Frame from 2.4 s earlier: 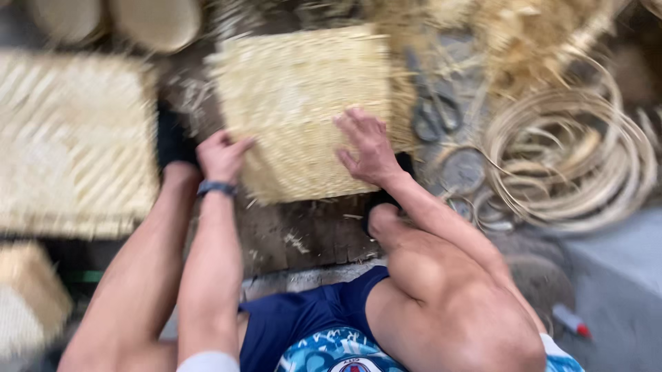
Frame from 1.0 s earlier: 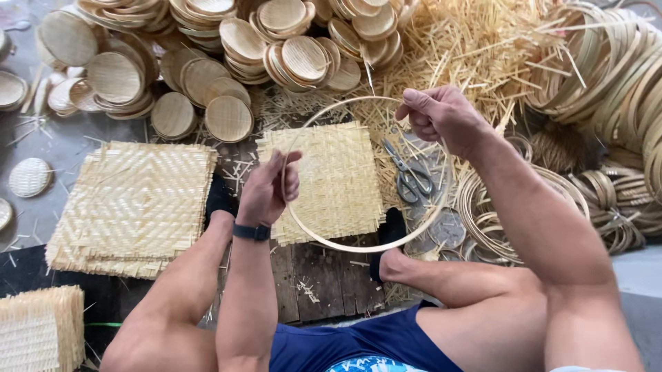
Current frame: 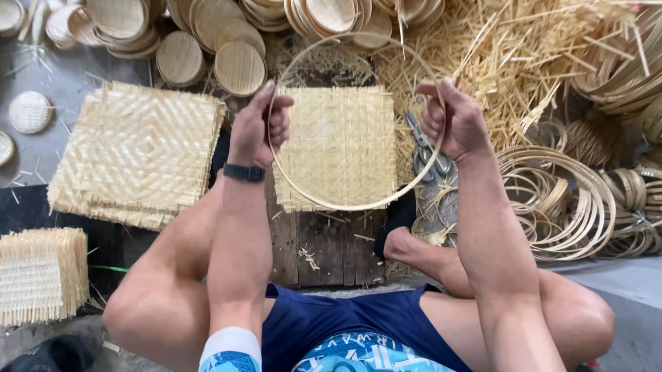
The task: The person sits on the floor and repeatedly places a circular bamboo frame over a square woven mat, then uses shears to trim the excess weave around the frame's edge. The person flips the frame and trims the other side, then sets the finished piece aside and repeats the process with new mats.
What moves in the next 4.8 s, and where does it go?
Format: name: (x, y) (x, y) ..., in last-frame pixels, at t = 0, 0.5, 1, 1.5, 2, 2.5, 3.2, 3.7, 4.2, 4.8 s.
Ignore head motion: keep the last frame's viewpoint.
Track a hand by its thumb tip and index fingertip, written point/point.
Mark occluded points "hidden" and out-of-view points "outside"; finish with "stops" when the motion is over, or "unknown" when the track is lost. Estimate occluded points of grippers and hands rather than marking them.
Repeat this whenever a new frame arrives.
square woven bamboo mat: (336, 148) (336, 148) (336, 148) (336, 148) (336, 148) (336, 148) (336, 131) (330, 133) (333, 135) (329, 143)
circular bamboo hoop: (357, 121) (347, 127) (331, 148) (329, 148) (331, 149) (330, 149) (336, 136) (332, 134) (334, 136) (331, 142)
left hand: (266, 88)/(285, 107) (262, 106)/(276, 121) (278, 156)/(275, 143) (278, 152)/(273, 146) (279, 151)/(274, 148) (279, 154)/(274, 149) (325, 93)/(325, 90) (327, 86)/(323, 97) (331, 83)/(331, 94) (330, 91)/(324, 107)
right hand: (446, 82)/(421, 94) (430, 92)/(417, 112) (381, 149)/(384, 135) (380, 145)/(383, 138) (383, 147)/(384, 140) (382, 147)/(384, 141) (313, 194)/(308, 171) (340, 88)/(339, 85) (347, 91)/(341, 87) (366, 105)/(365, 125)

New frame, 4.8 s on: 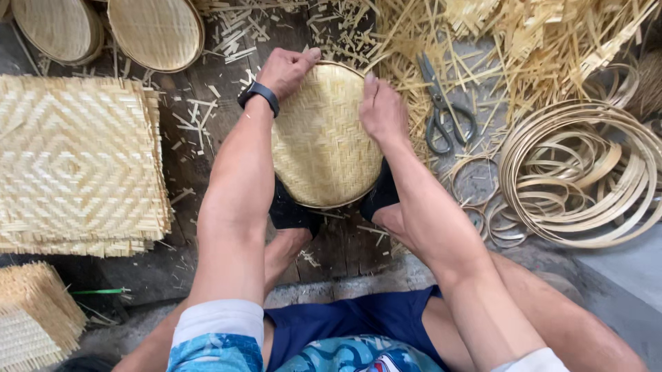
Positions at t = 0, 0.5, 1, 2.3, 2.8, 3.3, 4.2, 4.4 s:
square woven bamboo mat: (325, 136) (322, 145) (322, 147) (328, 140) (331, 155) (331, 152) stops
circular bamboo hoop: (327, 134) (327, 143) (331, 139) (328, 140) (331, 157) (332, 158) (330, 148) (328, 150)
metal shears: (442, 109) (442, 109) (442, 109) (442, 109) (442, 109) (442, 109) (430, 137) (434, 177)
left hand: (317, 56)/(310, 76) (302, 47)/(301, 64) (249, 99)/(264, 127) (223, 151)/(248, 144) (272, 153)/(251, 150) (315, 184)/(293, 153) (367, 170)/(346, 130) (367, 172)/(346, 132)
right hand: (375, 78)/(373, 100) (349, 63)/(362, 51) (263, 79)/(296, 76) (431, 125)/(403, 130) (395, 147)/(405, 126) (352, 172)/(349, 142) (425, 181)/(427, 168) (424, 188)/(438, 186)

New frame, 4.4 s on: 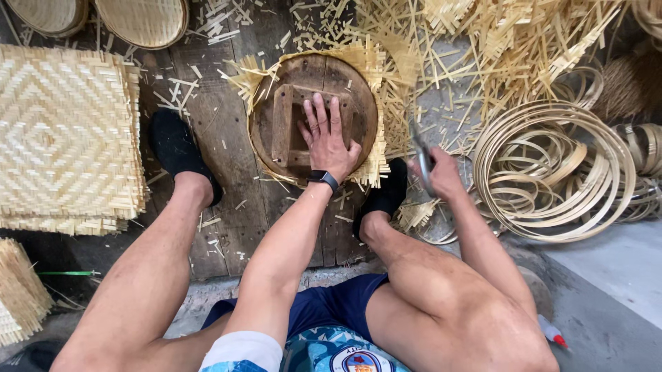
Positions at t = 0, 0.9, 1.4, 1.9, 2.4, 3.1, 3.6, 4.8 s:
square woven bamboo mat: (316, 116) (321, 122) (324, 122) (322, 128) (315, 129) (309, 132) (303, 129) (308, 126)
circular bamboo hoop: (314, 118) (320, 122) (322, 124) (322, 131) (315, 132) (310, 133) (303, 131) (309, 128)
round wooden mold: (314, 118) (320, 122) (322, 124) (322, 131) (315, 132) (310, 133) (303, 131) (310, 128)
metal shears: (422, 157) (407, 121) (402, 111) (391, 102) (385, 104) (383, 103) (373, 97) (377, 99)
left hand: (353, 144)/(332, 98) (344, 158)/(347, 107) (336, 168)/(354, 122) (323, 176)/(352, 142) (352, 159)/(327, 118) (326, 181)/(332, 133) (310, 183)/(323, 140) (335, 168)/(337, 113)
right hand: (410, 165)/(425, 165) (413, 128)/(425, 125) (407, 121)/(425, 116) (397, 116)/(417, 100) (389, 119)/(411, 103) (399, 113)/(405, 108) (396, 108)/(398, 102) (384, 115)/(406, 98)

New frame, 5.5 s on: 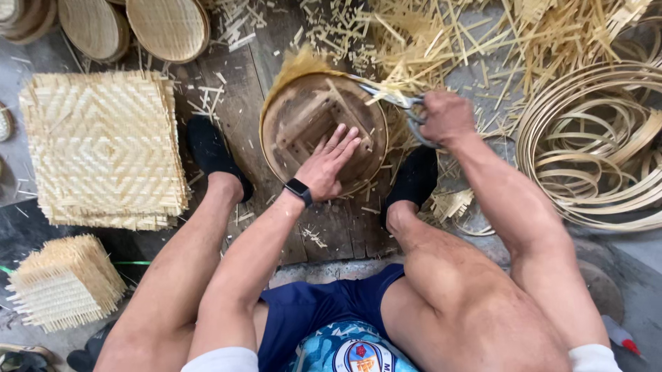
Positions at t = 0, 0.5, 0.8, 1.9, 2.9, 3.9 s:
metal shears: (408, 104) (405, 101) (390, 92) (408, 103) (398, 94) (516, 62)
left hand: (335, 181)/(359, 137) (342, 182)/(354, 140) (373, 154)/(341, 119) (341, 189)/(353, 144) (318, 193)/(349, 159) (331, 190)/(348, 160)
right hand: (420, 114)/(434, 113) (419, 112)/(430, 108) (410, 108)/(420, 90) (424, 104)/(442, 112) (412, 109)/(428, 91) (499, 62)/(505, 71)

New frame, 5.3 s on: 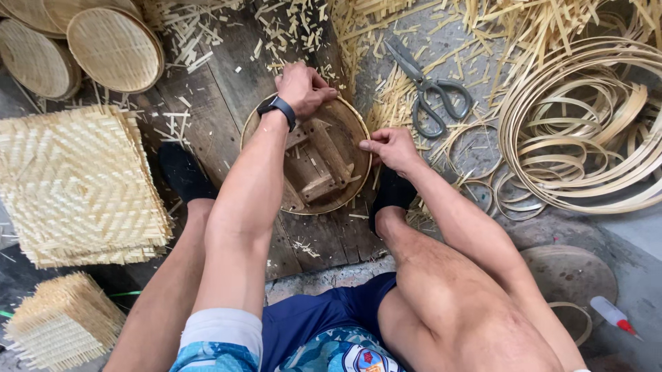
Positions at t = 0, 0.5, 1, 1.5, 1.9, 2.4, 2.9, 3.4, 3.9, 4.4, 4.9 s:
square woven bamboo mat: hidden hidden hidden hidden hidden (290, 130) (278, 132) outside hidden hidden hidden
circular bamboo hoop: (306, 151) (307, 140) (312, 143) (308, 123) (310, 121) (292, 129) (273, 134) outside hidden hidden hidden
round wooden mold: (308, 153) (306, 141) (306, 147) (299, 132) (304, 128) (280, 157) (361, 190) (385, 202) (318, 167) (274, 171) (274, 171)
diamond-patterned square woven mat: (74, 186) (74, 186) (74, 186) (74, 186) (74, 186) (74, 186) (74, 186) (74, 186) (74, 186) (83, 215) (102, 206)
left hand: (334, 92)/(324, 88) (255, 105)/(249, 113) (253, 148)/(251, 153) (261, 169)/(269, 173) (290, 182)/(294, 184) (275, 181)/(265, 187) (250, 181)/(236, 143) (58, 9)/(147, 38) (191, 199)/(151, 202) (132, 211)/(135, 210) (148, 219)/(124, 220)
right hand: (363, 143)/(366, 142) (363, 142)/(369, 137) (367, 144)/(374, 141) (368, 127)/(372, 117) (372, 141)/(376, 141) (319, 155)/(326, 124) (410, 157)/(395, 138) (440, 164)/(410, 150) (395, 136)/(368, 126) (360, 176)/(360, 173) (370, 165)/(365, 167)

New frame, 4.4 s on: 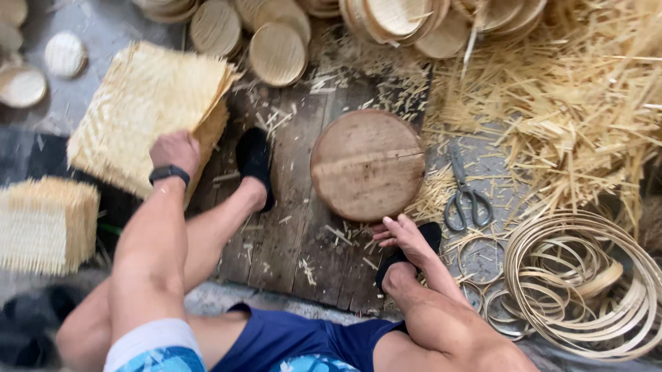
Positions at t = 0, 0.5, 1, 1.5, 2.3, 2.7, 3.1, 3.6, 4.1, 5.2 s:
diamond-patterned square woven mat: (150, 116) (165, 121) (162, 121) (159, 124) (160, 115) (169, 118) (169, 119) (163, 108) (396, 131) (416, 172)
left hand: (194, 137)/(193, 139) (195, 153)/(173, 142) (217, 163)/(197, 157) (218, 168)/(205, 165) (217, 153)/(206, 153) (217, 149)/(207, 152) (221, 145)/(211, 139) (138, 97)/(137, 98) (276, 114)/(276, 120) (384, 206)/(387, 203)
right hand: (389, 218)/(384, 220) (395, 217)/(388, 218) (399, 217)/(392, 216) (398, 215)/(391, 214) (406, 215)/(398, 212) (409, 215)/(402, 213) (410, 216)/(403, 213) (410, 215)/(404, 214) (453, 183)/(449, 175) (372, 197)/(380, 168)

